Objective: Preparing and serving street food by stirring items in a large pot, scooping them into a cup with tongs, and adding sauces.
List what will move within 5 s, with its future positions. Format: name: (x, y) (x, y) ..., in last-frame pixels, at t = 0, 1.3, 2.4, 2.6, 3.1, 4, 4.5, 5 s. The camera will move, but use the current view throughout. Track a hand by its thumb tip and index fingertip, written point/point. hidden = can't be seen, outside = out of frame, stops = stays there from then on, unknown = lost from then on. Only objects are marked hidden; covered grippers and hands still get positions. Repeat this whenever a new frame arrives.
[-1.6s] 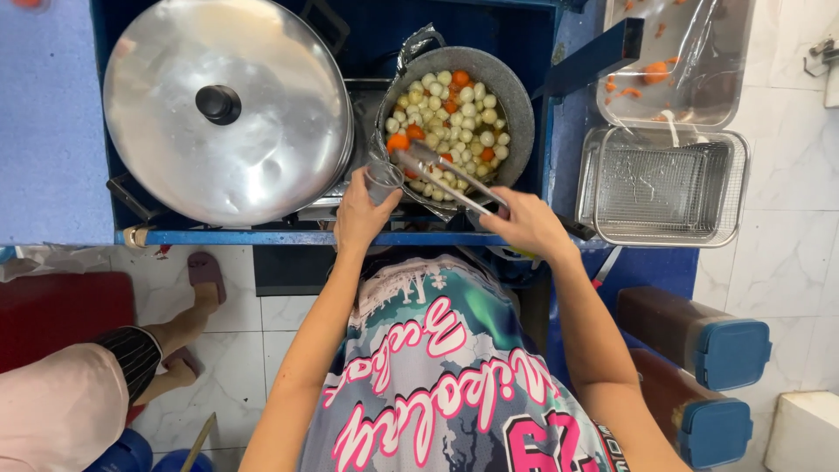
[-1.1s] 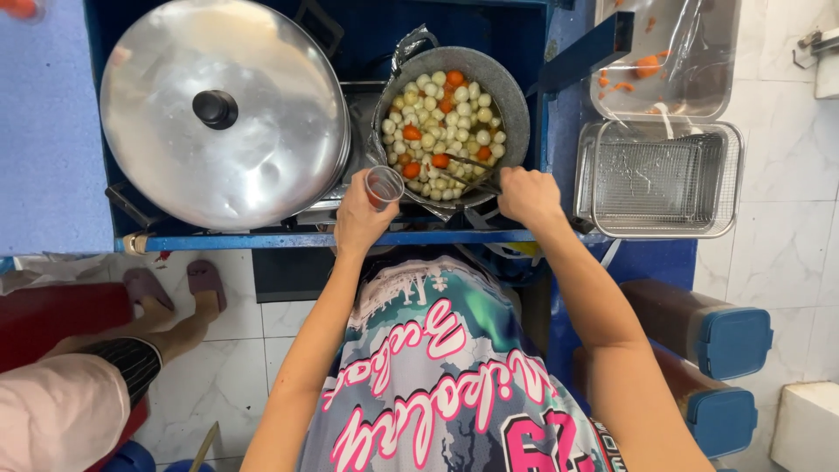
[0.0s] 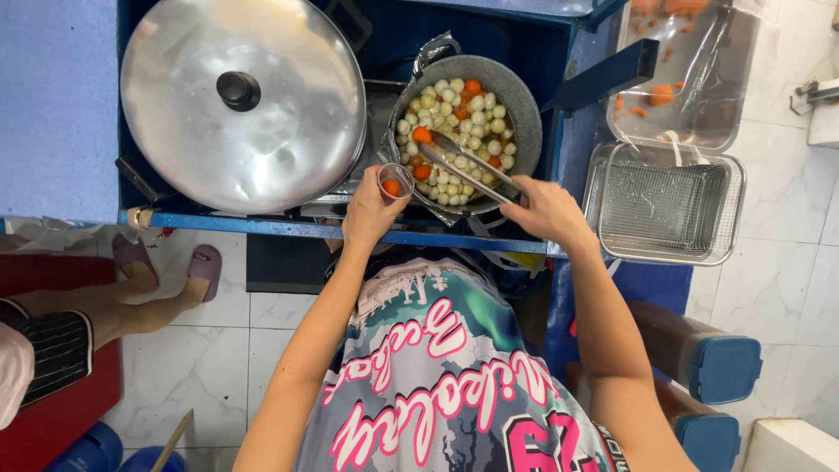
metal tongs: (469, 168) (481, 145) (620, 225) (620, 225) (620, 225) (620, 225) (640, 210) (586, 187)
clear plastic cup: (393, 184) (386, 186) (369, 245) (224, 243) outside outside hidden hidden
clear plastic cup: hidden hidden hidden hidden (121, 285) (206, 209) (396, 192) (401, 192)
left hand: (408, 196)/(384, 172) (410, 195)/(381, 167) (403, 243)/(382, 206) (294, 239)/(251, 195) (138, 283)/(101, 269) (234, 231)/(193, 174) (413, 210)/(391, 166) (418, 205)/(397, 172)
right hand: (498, 209)/(508, 190) (498, 210)/(516, 186) (400, 257)/(403, 180) (267, 240)/(229, 177) outside (534, 170)/(566, 148) (615, 261)/(653, 251) (557, 244)/(582, 231)

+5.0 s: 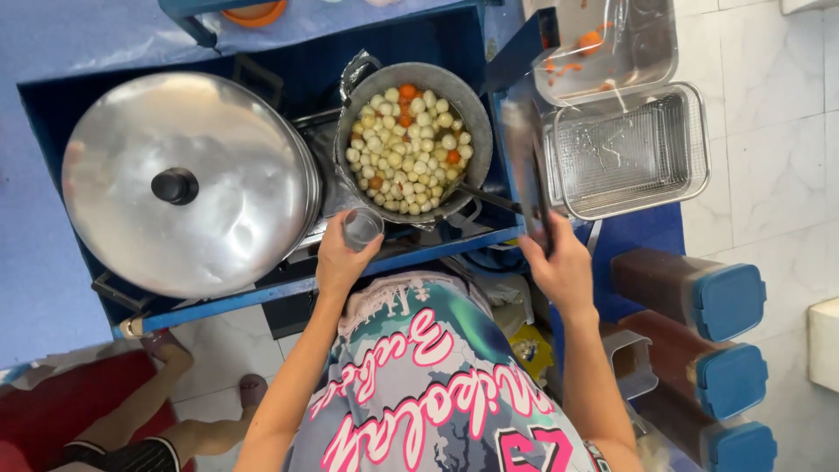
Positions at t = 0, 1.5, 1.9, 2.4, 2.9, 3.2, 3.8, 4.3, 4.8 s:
metal tongs: (527, 177) (438, 127) (432, 121) (436, 125) (425, 143) (424, 130) (437, 135) (429, 127) (423, 179)
right hand: (520, 236)/(542, 215) (472, 150)/(488, 139) (465, 138)/(477, 131) (466, 137)/(479, 127) (460, 168)/(469, 148) (461, 155)/(471, 142) (470, 155)/(485, 133) (453, 145)/(469, 139) (458, 199)/(472, 176)

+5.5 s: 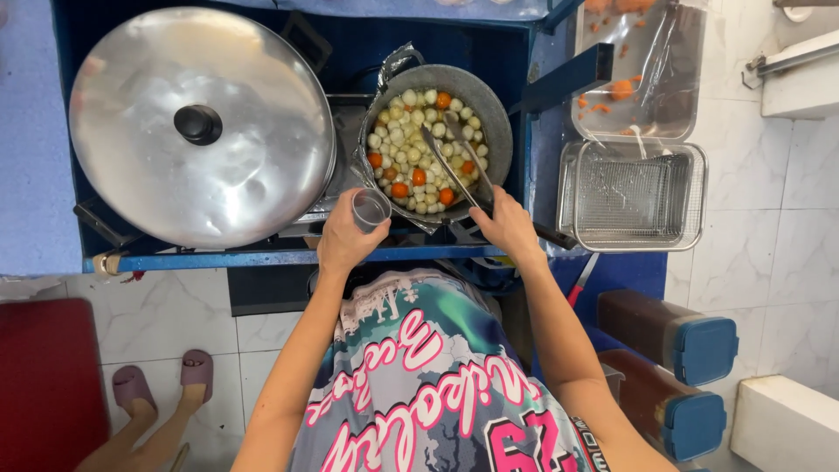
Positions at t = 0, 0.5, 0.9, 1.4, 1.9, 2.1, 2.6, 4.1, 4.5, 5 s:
metal tongs: (458, 163) (467, 150) (471, 166) (466, 172) (465, 170) (466, 171) (461, 169) (419, 177) (433, 185) (442, 194)
right hand: (473, 211)/(488, 195) (475, 198)/(492, 175) (472, 221)/(489, 201) (469, 225)/(493, 205) (466, 221)/(489, 202) (466, 223)/(489, 202) (467, 222)/(482, 200) (446, 209)/(455, 193) (460, 226)/(468, 204) (466, 228)/(483, 219)

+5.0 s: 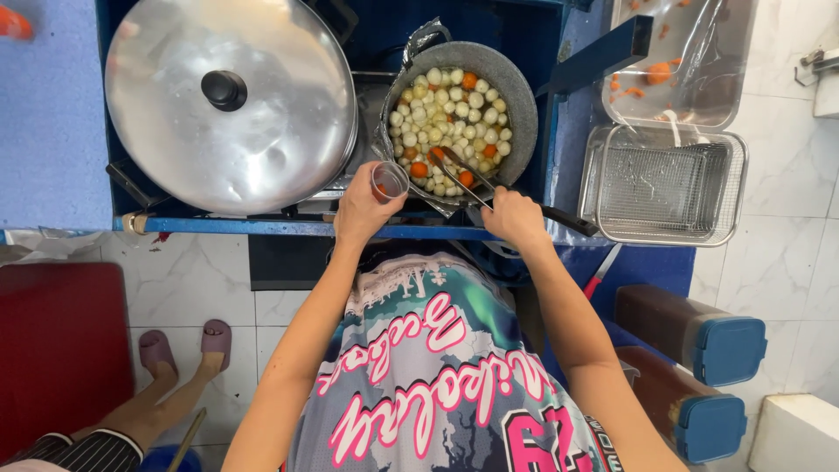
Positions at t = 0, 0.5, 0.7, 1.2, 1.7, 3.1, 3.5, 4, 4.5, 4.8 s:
metal tongs: (463, 176) (471, 177) (453, 199) (449, 183) (475, 170) (233, 140) outside outside outside outside
clear plastic cup: (12, 22) (12, 22) (12, 22) (12, 22) (12, 22) (12, 22) (12, 22) (12, 22) (12, 22) outside
clear plastic cup: (387, 182) (396, 179) (398, 175) (387, 182) (390, 182) (322, 181) (166, 155) (114, 23) (94, 3) (100, 0)
left hand: (407, 194)/(381, 167) (407, 198)/(380, 165) (406, 195)/(380, 165) (401, 194)/(375, 170) (406, 195)/(379, 166) (311, 207)/(264, 181) (107, 187)/(36, 154) outside outside outside
right hand: (485, 212)/(503, 204) (491, 210)/(504, 196) (488, 236)/(496, 211) (482, 215)/(487, 191) (512, 212)/(519, 190) (290, 241)/(312, 176) (53, 202)/(61, 139) outside outside outside

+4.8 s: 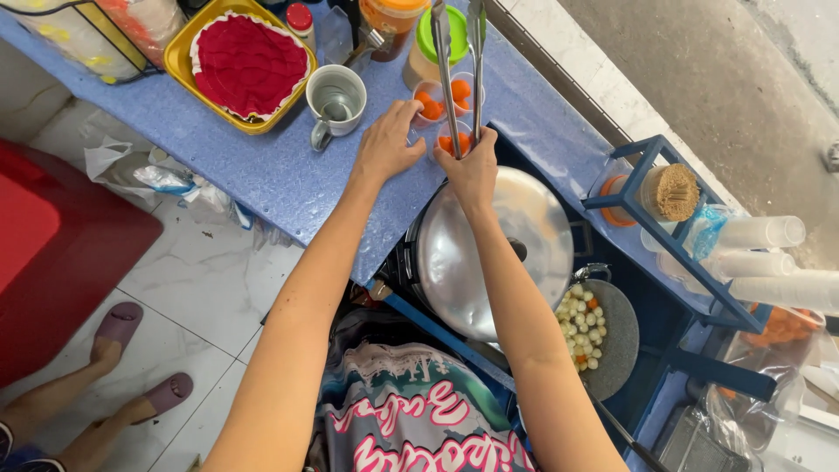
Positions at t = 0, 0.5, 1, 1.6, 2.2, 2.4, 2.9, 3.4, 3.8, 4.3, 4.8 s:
metal tongs: (460, 76) (459, 69) (482, 77) (676, 376) (617, 370) (620, 359) (635, 352) (638, 346) (622, 347) (628, 340) (642, 344)
clear plastic cup: (427, 104) (419, 101) (425, 92) (466, 109) hidden hidden hidden hidden hidden hidden hidden
clear plastic cup: (454, 142) (448, 130) (445, 124) (417, 126) stops
clear plastic cup: (408, 135) (408, 126) (409, 118) (479, 299) (576, 379) (569, 371) stops
left hand: (421, 142)/(423, 105) (417, 131)/(408, 100) (420, 125)/(406, 77) (490, 329)/(479, 275) (585, 399)/(577, 353) (578, 388)/(568, 347) stops
right hand: (436, 150)/(471, 136) (433, 139)/(470, 124) (451, 147)/(482, 139) (659, 408)/(683, 408) (638, 389)/(634, 394) (649, 385)/(647, 393) (657, 381)/(659, 377) (655, 379)/(658, 375) (634, 379)/(639, 371) (648, 372)/(650, 369) (657, 372)/(662, 370)

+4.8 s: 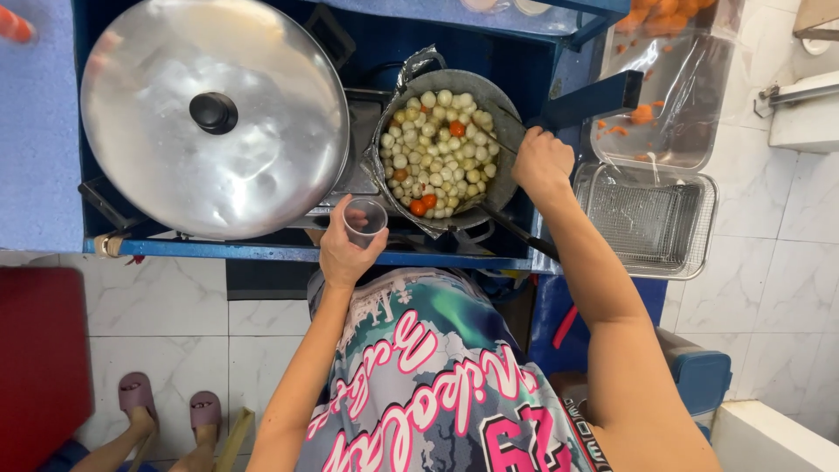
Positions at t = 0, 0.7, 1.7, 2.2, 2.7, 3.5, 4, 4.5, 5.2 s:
metal tongs: (498, 128) (466, 171) (457, 116) (448, 161) (489, 135) (473, 202) (495, 202) (453, 208) (440, 209)
left hand: (385, 228)/(347, 195) (386, 229)/(348, 196) (384, 231)/(347, 197) (384, 228)/(343, 196) (383, 227)/(343, 201) (397, 232)/(363, 201) stops
right hand: (526, 152)/(536, 145) (497, 198)/(505, 180) (491, 131)/(495, 128) (483, 188)/(491, 167) (503, 195)/(529, 167) (482, 243)/(500, 227) (478, 253)/(497, 244) (475, 250)/(491, 237) (464, 242)/(476, 221)

